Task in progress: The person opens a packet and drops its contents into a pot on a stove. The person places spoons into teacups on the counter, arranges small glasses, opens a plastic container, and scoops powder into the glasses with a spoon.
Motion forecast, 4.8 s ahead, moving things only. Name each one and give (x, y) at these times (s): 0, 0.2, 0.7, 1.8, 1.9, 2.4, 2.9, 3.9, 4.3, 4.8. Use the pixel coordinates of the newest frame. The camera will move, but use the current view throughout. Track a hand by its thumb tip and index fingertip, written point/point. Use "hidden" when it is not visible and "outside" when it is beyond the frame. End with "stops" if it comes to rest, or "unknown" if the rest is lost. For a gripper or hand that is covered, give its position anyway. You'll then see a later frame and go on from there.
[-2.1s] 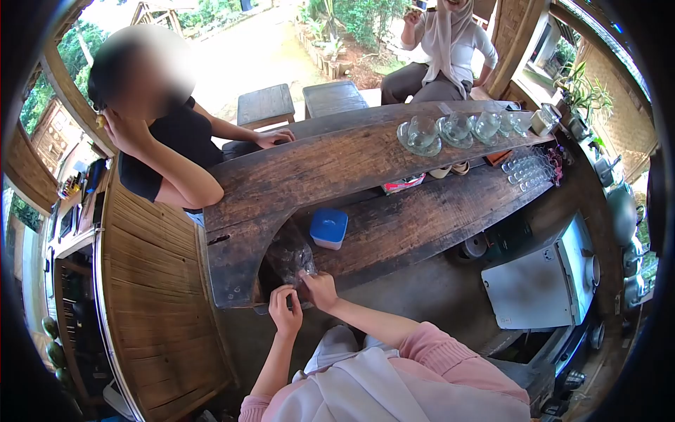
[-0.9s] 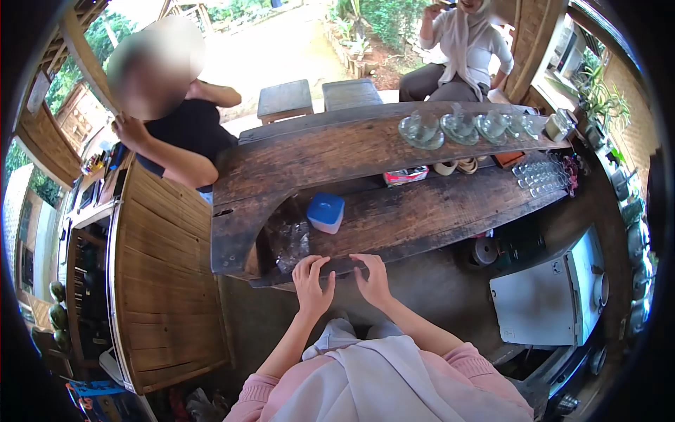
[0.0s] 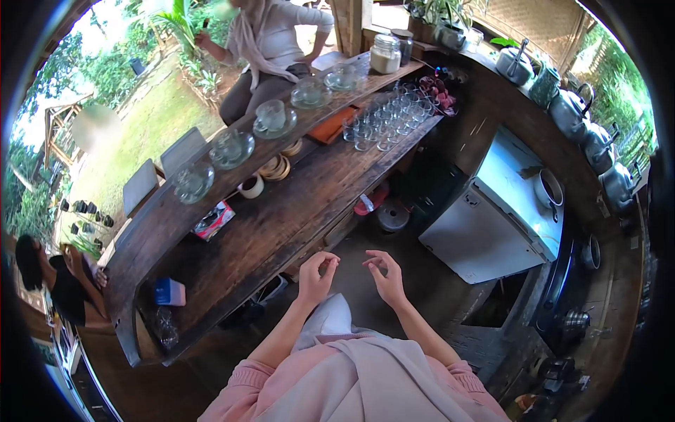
left hand: (334, 257)/(336, 258) (346, 224)/(349, 227) (349, 139)/(351, 142) (328, 104)/(327, 99) (328, 106)/(327, 100) (306, 123)/(304, 117) (292, 128)/(291, 119) (323, 109)/(321, 101) stops
right hand: (370, 263)/(368, 250) (383, 237)/(380, 225) (382, 144)/(379, 143) (353, 91)/(349, 87) (354, 92)/(350, 88) (352, 96)/(349, 90) (325, 109)/(317, 104) (353, 92)/(350, 87) stops

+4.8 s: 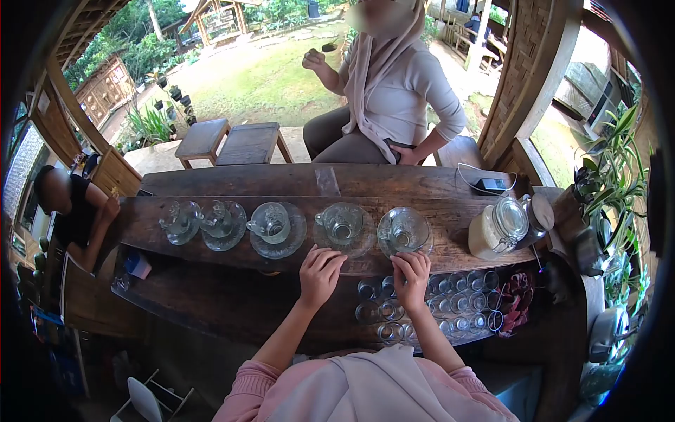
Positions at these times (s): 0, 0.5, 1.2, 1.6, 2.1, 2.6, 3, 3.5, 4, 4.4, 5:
left hand: (339, 260)/(343, 254) (289, 254)/(288, 246) (285, 251)/(287, 245) (286, 257)/(284, 247) (325, 264)/(328, 253) (342, 261)/(346, 255) (340, 260)/(344, 255) (340, 261)/(345, 256) (339, 261)/(345, 256) (337, 283)/(341, 272) (335, 290)/(339, 277)
right hand: (396, 262)/(395, 255) (373, 275)/(371, 269) (346, 260)/(340, 252) (342, 261)/(336, 253) (351, 261)/(344, 254) (388, 262)/(390, 254) (393, 262)/(396, 256) (391, 257)/(393, 252) (393, 260)/(392, 251) (390, 282)/(403, 267) (379, 292)/(389, 276)

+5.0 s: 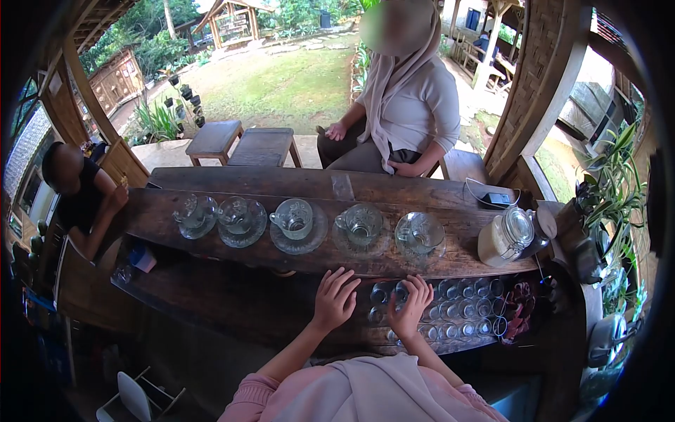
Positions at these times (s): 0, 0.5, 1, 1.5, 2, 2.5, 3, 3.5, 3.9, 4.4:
left hand: (353, 291)/(359, 278) (345, 291)/(350, 278) (291, 290)/(293, 278) (299, 304)/(305, 291) (392, 328)/(402, 317) (490, 316)/(504, 302) (561, 289)/(571, 273) (541, 281)/(553, 264) (536, 283)/(548, 267) (560, 271)/(568, 256)
right hand: (395, 294)/(406, 278) (386, 293)/(399, 275) (334, 295)/(342, 278) (348, 312)/(358, 303) (436, 339)/(450, 328) (529, 311)/(534, 305) (576, 230)/(588, 224) (578, 221)/(586, 217) (584, 221)/(586, 216) (595, 220)/(598, 214)

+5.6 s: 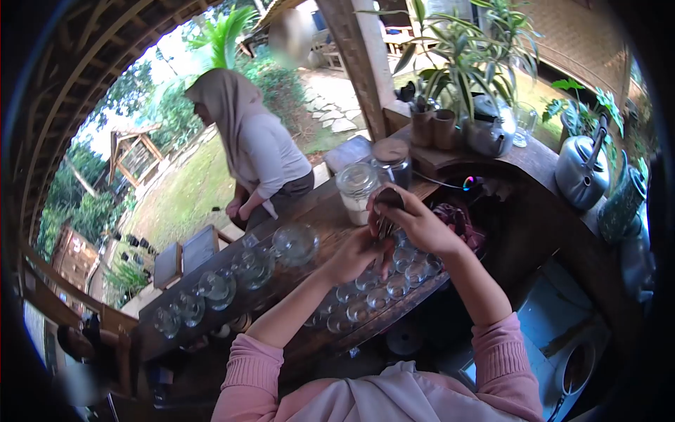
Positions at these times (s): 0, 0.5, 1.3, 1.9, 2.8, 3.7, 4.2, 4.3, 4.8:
bunch of metal spoons: (384, 219) (239, 332) (190, 356) (163, 347) (169, 342) (193, 337) (197, 336) (197, 335) (188, 336)
metal teaspoon: hidden hidden (201, 354) (182, 327) (182, 331) (176, 326) stops
metal teaspoon: hidden hidden hidden hidden hidden (198, 330) (203, 302) stops
left hand: (388, 234)/(388, 247) (244, 341)/(246, 335) (194, 362)/(196, 364) (167, 349)/(168, 352) (170, 348)/(172, 350) (194, 343)/(198, 344) (198, 341)/(203, 345) (198, 341)/(203, 345) (189, 342)/(193, 345)
right hand: (377, 203)/(370, 206) (236, 344)/(238, 336) (193, 362)/(197, 362) (183, 331)/(183, 326) (180, 333)/(183, 327) (197, 332)/(199, 332) (205, 304)/(207, 300) (205, 304)/(205, 298) (206, 310)/(208, 302)

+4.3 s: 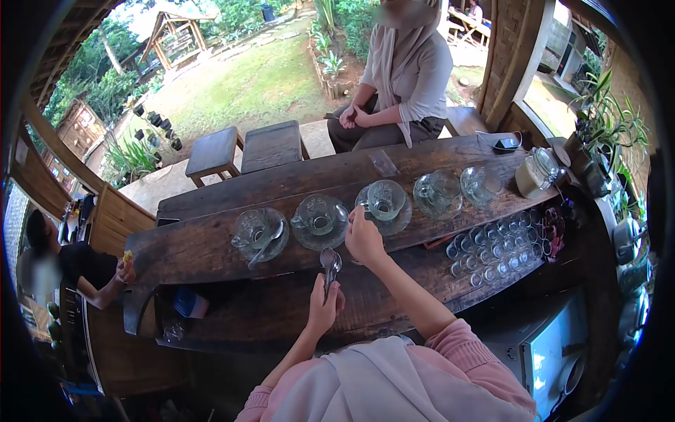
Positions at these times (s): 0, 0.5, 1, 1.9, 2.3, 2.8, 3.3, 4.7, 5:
bunch of metal spoons: (330, 268) (314, 267) (323, 270) (371, 255) (378, 247) (382, 246) (390, 245) (425, 237) (425, 235)
metal teaspoon: (345, 216) (344, 224) (336, 230) stops
metal teaspoon: hidden hidden hidden (399, 251) (410, 212) (405, 214) (397, 220) stops
left hand: (334, 278)/(335, 284) (317, 277)/(318, 283) (321, 283)/(320, 285) (374, 266)/(371, 267) (384, 258)/(385, 263) (385, 253)/(390, 259) (393, 252)/(400, 256) (422, 247)/(430, 256) (422, 245)/(429, 253)
right hand: (348, 223)/(354, 214) (347, 230)/(353, 220) (329, 279)/(332, 273) (383, 265)/(384, 265) (419, 227)/(417, 220) (410, 223)/(412, 216) (415, 237)/(423, 228) (468, 209)/(468, 215) (458, 208)/(462, 210)

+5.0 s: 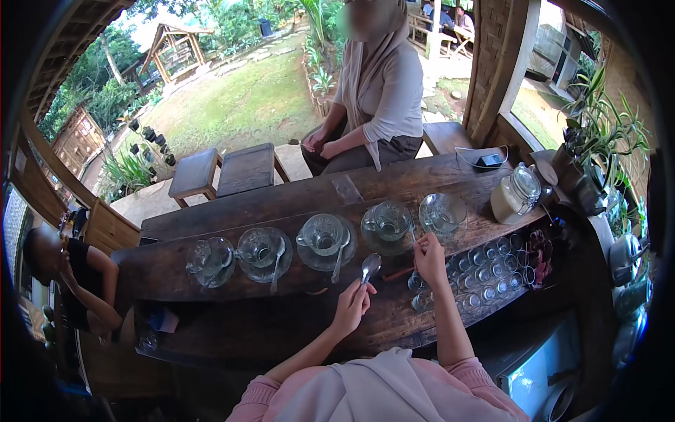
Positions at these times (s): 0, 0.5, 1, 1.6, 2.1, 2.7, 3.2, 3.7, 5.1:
bunch of metal spoons: (368, 272) (377, 274) (363, 290) (334, 301) (321, 301) (327, 305) (330, 306) (332, 308) (402, 277)
metal teaspoon: (411, 231) (398, 242) stops
left hand: (363, 283)/(372, 290) (373, 286)/(380, 293) (353, 301)/(369, 292) (324, 312)/(340, 308) (311, 313)/(327, 307) (317, 315)/(333, 310) (320, 317)/(336, 312) (322, 319)/(338, 313) (404, 286)/(415, 278)
right hand: (414, 240)/(420, 242) (413, 250)/(425, 242) (358, 306)/(358, 304) (330, 318)/(330, 317) (317, 318)/(318, 317) (323, 320)/(324, 320) (325, 323)/(326, 321) (327, 326)/(327, 324) (464, 230)/(466, 231)

